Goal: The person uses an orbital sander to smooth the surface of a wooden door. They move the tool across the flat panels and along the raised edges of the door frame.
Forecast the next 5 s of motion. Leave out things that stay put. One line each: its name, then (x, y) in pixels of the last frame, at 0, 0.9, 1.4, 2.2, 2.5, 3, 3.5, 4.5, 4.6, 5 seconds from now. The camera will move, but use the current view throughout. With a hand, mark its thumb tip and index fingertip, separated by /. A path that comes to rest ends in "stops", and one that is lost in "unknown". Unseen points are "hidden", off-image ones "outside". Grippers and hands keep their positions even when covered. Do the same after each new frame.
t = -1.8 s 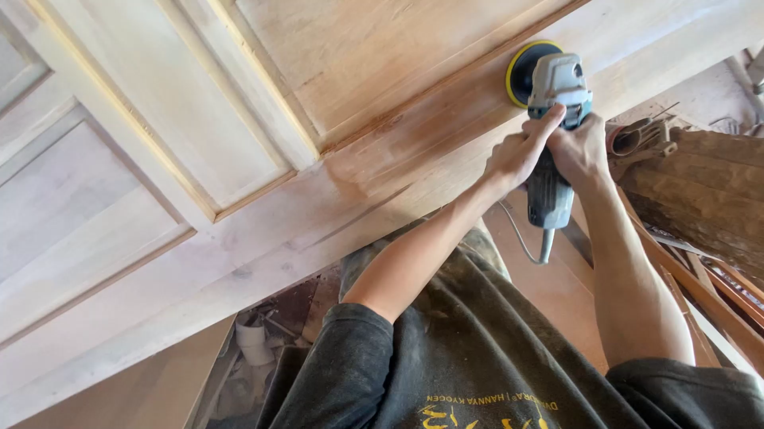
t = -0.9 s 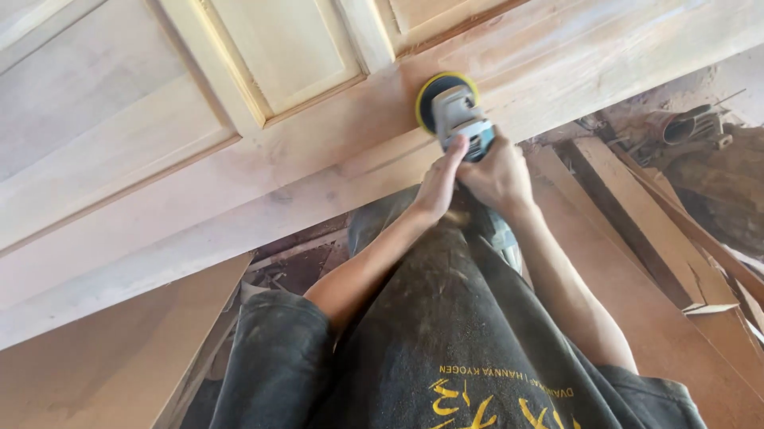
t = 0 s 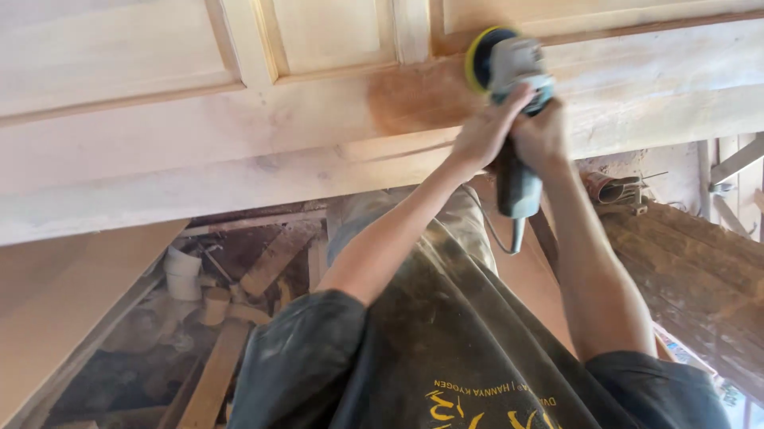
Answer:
grey and teal corded sander with yellow-rimmed pad: (518, 105) (461, 118) (592, 141) (541, 160) (503, 171) (530, 167) (558, 152) (525, 134) (510, 137) (660, 149)
left hand: (526, 92)/(529, 115) (476, 102)/(464, 128) (615, 127)/(594, 130) (556, 163)/(536, 181) (523, 157)/(520, 174) (544, 157)/(523, 160) (560, 131)/(542, 167) (556, 127)/(542, 130) (535, 134)/(517, 134) (709, 144)/(647, 165)
right hand: (496, 100)/(498, 112) (436, 122)/(463, 121) (574, 131)/(573, 139) (519, 173)/(543, 159) (481, 192)/(512, 168) (519, 184)/(537, 171) (553, 155)/(564, 164) (500, 159)/(529, 139) (491, 163)/(513, 143) (629, 139)/(632, 150)

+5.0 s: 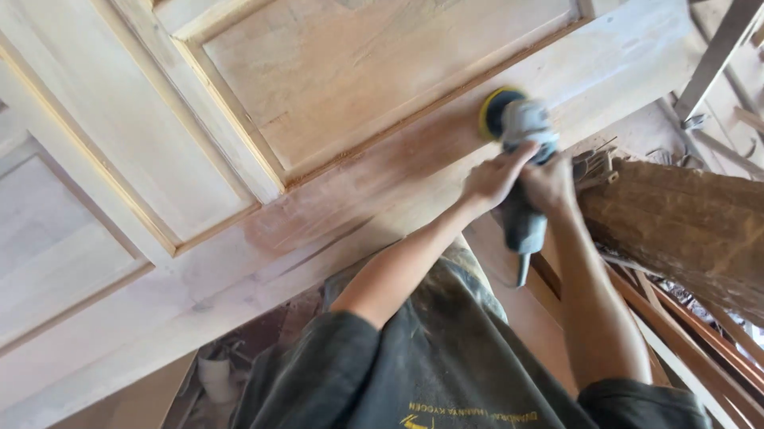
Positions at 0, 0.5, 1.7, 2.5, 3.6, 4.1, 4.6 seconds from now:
grey and teal corded sander with yellow-rimmed pad: (528, 157) (454, 214) (407, 174) (471, 151) (411, 172) (320, 226) (311, 233)
left hand: (548, 148)/(530, 171) (456, 208)/(462, 232) (395, 177)/(415, 190) (472, 152)/(480, 154) (403, 183)/(420, 165) (297, 244)/(330, 218) (292, 252)/(324, 228)
right hand: (503, 157)/(512, 164) (433, 227)/(459, 195) (388, 199)/(411, 163) (440, 166)/(457, 149) (399, 187)/(411, 167) (315, 235)/(340, 214) (304, 241)/(329, 221)

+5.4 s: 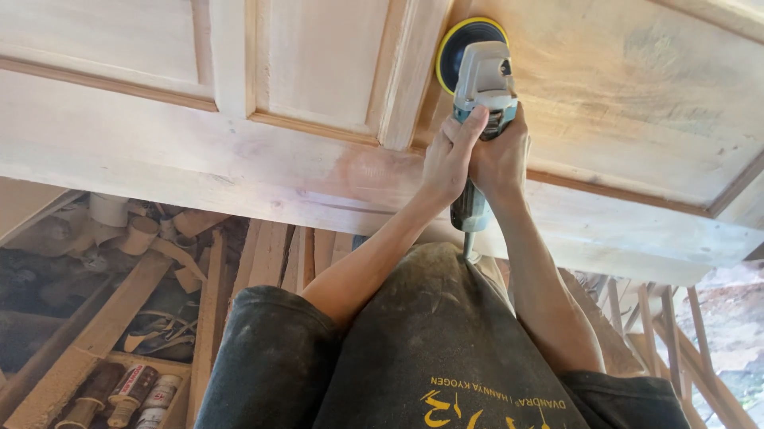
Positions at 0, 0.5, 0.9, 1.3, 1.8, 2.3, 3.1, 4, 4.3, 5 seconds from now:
grey and teal corded sander with yellow-rimmed pad: (481, 117) (526, 66) (535, 57) (520, 53) (572, 68) (656, 108) (598, 90) (540, 64) (487, 48) (478, 47)
left hand: (488, 109)/(467, 112) (539, 59)/(541, 75) (542, 40)/(545, 52) (527, 37)/(528, 46) (582, 53)/(584, 43) (689, 98)/(671, 120) (613, 91)/(594, 111) (542, 57)/(532, 61) (487, 35)/(489, 50) (476, 33)/(474, 42)
right hand: (455, 106)/(483, 104) (494, 69)/(518, 54) (497, 54)/(532, 40) (481, 48)/(516, 47) (540, 59)/(570, 54) (631, 89)/(639, 89) (558, 85)/(582, 81) (503, 65)/(530, 48) (451, 51)/(496, 47) (440, 48)/(479, 43)

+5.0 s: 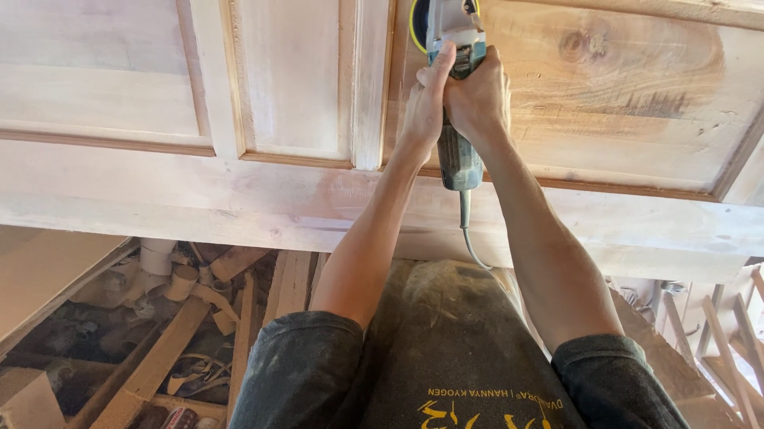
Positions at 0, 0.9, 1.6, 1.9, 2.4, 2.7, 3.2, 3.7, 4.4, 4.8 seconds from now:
grey and teal corded sander with yellow-rimmed pad: (457, 69) (577, 91) (645, 112) (669, 122) (693, 126) (690, 129) (669, 142) (643, 153) (628, 149) (566, 127)
left hand: (450, 54)/(456, 66) (589, 74)/(579, 91) (670, 97)/(645, 128) (700, 106)/(669, 129) (724, 111)/(682, 152) (726, 109)/(682, 144) (722, 125)/(659, 137) (694, 137)/(642, 137) (672, 132)/(609, 145) (590, 111)/(572, 122)
right hand: (424, 72)/(460, 66) (545, 85)/(570, 82) (614, 101)/(630, 103) (635, 110)/(649, 117) (658, 114)/(668, 119) (662, 111)/(674, 117) (645, 121)/(663, 145) (630, 133)/(639, 158) (611, 131)/(624, 156) (546, 118)/(569, 132)

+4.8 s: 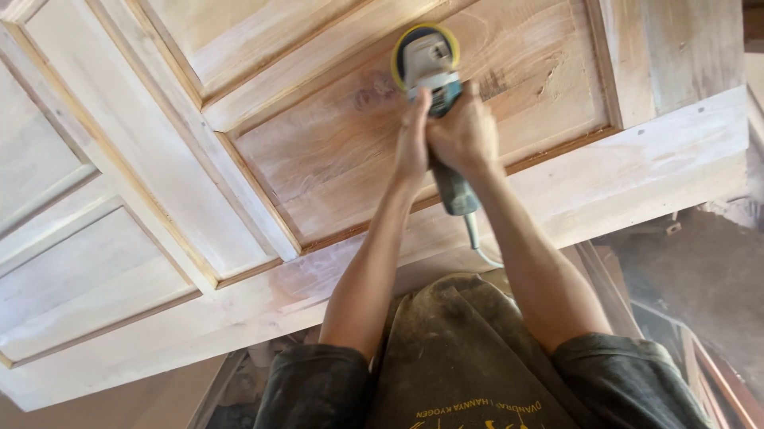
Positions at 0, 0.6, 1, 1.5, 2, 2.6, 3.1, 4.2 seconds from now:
grey and teal corded sander with yellow-rimmed pad: (439, 105) (537, 79) (511, 92) (511, 88) (490, 85) (392, 130) (380, 154) (365, 184)
left hand: (426, 94)/(449, 93) (551, 66)/(541, 81) (505, 80)/(525, 85) (493, 97)/(536, 88) (475, 82)/(503, 100) (356, 142)/(410, 137) (363, 167)/(401, 153) (353, 189)/(391, 202)
right hand: (419, 107)/(454, 102) (508, 69)/(526, 70) (495, 105)/(512, 80) (494, 101)/(508, 78) (471, 101)/(488, 75) (395, 152)/(409, 113) (376, 174)/(385, 138) (355, 194)/(375, 177)

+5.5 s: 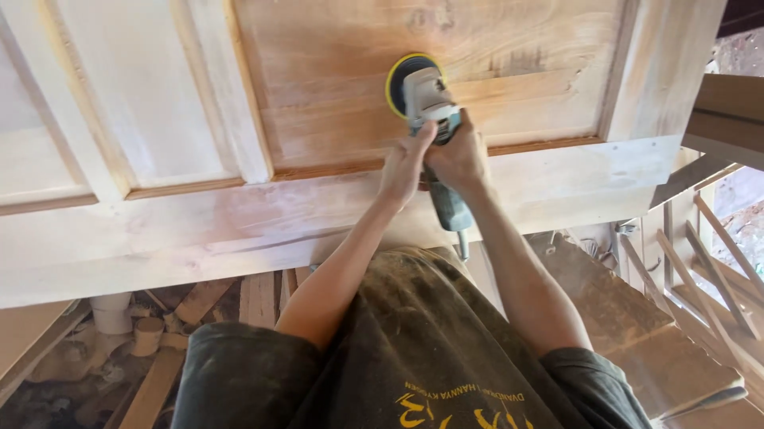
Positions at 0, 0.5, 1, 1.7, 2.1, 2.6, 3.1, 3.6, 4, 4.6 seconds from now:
grey and teal corded sander with yellow-rimmed pad: (434, 129) (528, 118) (529, 103) (485, 122) (487, 126) (498, 126) (484, 124) (492, 127) (534, 115) (500, 113)
left hand: (445, 126)/(430, 146) (542, 109)/(527, 137) (534, 95)/(543, 114) (512, 106)/(494, 128) (518, 111)/(498, 132) (527, 111)/(506, 131) (508, 107)/(490, 129) (518, 106)/(495, 137) (546, 94)/(537, 128) (506, 98)/(501, 120)
right hand: (417, 137)/(437, 126) (519, 114)/(523, 108) (509, 98)/(515, 94) (460, 105)/(472, 117) (464, 103)/(475, 116) (478, 98)/(490, 116) (460, 108)/(475, 114) (464, 111)/(487, 118) (520, 106)/(522, 114) (475, 105)/(495, 101)

